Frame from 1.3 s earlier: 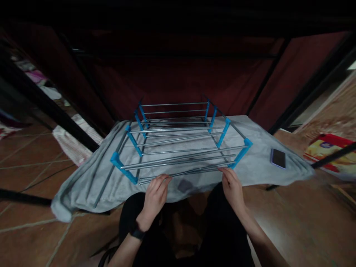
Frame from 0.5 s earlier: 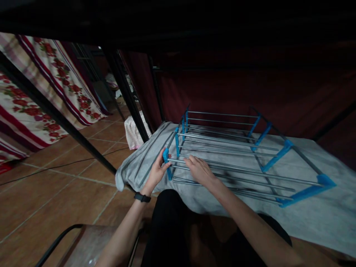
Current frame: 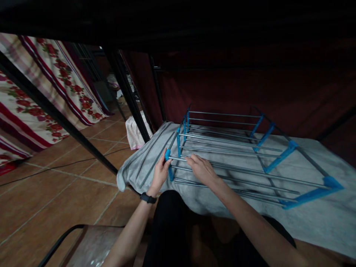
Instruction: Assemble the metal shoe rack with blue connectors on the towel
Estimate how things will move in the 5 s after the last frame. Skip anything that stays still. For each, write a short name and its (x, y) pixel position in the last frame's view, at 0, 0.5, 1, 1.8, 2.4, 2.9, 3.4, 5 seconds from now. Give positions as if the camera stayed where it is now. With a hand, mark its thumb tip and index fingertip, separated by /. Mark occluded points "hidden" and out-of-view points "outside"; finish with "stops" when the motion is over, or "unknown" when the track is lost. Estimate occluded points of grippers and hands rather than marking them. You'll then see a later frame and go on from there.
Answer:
metal shoe rack with blue connectors: (230, 156) (231, 155) (231, 156) (224, 150) (230, 151) (224, 150) stops
left hand: (171, 160)/(167, 149) (171, 160)/(169, 151) (171, 160)/(173, 155) (172, 159)/(165, 147) (278, 179)/(288, 171) (244, 201)/(253, 201) (277, 187)/(283, 185) (275, 187)/(288, 186)
right hand: (191, 164)/(184, 159) (191, 165)/(184, 160) (191, 165)/(184, 160) (252, 175)/(246, 163) (339, 188)/(323, 177) (306, 200)/(297, 193) (312, 196)/(299, 187) (301, 193)/(292, 185)

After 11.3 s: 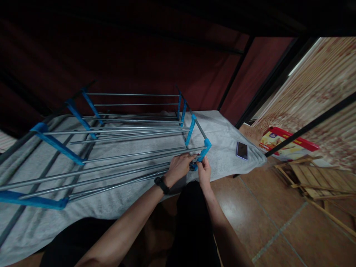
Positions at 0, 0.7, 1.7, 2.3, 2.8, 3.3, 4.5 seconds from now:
left hand: (188, 161)/(198, 156) (188, 163)/(197, 157) (190, 163)/(197, 158) (192, 162)/(196, 158) (190, 169)/(198, 160) (60, 224)/(68, 216) (69, 209)/(73, 201)
right hand: (198, 163)/(199, 153) (199, 163)/(198, 155) (199, 162)/(198, 157) (197, 165)/(198, 157) (197, 164)/(202, 152) (154, 198)/(144, 191) (111, 194)/(107, 196)

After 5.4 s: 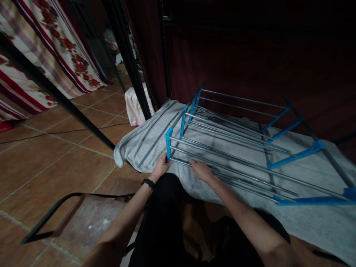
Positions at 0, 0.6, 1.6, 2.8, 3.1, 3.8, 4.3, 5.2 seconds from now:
left hand: (171, 163)/(171, 159) (171, 161)/(171, 159) (172, 155)/(173, 153) (170, 161)/(171, 159) (171, 161)/(171, 160) (171, 163)/(172, 160) (172, 163)/(172, 160) (176, 162)/(174, 160)

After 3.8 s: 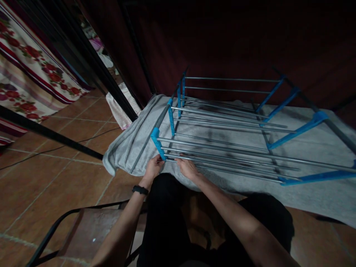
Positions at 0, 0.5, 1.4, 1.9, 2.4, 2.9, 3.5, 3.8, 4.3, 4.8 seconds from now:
left hand: (165, 162)/(165, 159) (166, 163)/(165, 159) (169, 161)/(168, 159) (169, 159)/(166, 161) (191, 175)/(191, 169) (257, 184)/(262, 179) (267, 177)/(276, 175) (269, 177)/(281, 177) (266, 177)/(278, 176) (264, 177)/(276, 176)
right hand: (180, 164)/(174, 161) (179, 163)/(174, 161) (180, 164)/(174, 162) (180, 164)/(176, 162) (189, 170)/(186, 162) (326, 193)/(318, 187) (293, 176)/(286, 175) (292, 175)/(286, 175) (288, 174)/(282, 174) (286, 174)/(280, 174)

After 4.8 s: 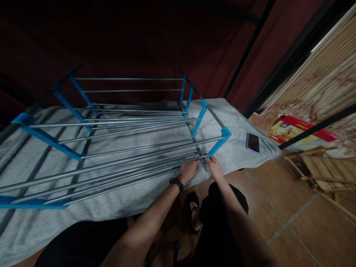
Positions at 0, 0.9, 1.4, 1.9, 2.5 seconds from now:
left hand: (195, 166)/(203, 161) (178, 180)/(184, 170) (183, 170)/(190, 166) stops
right hand: (206, 157)/(204, 158) (204, 158)/(203, 159) (203, 157)/(203, 159) (203, 160)/(201, 159) (202, 166)/(199, 161)

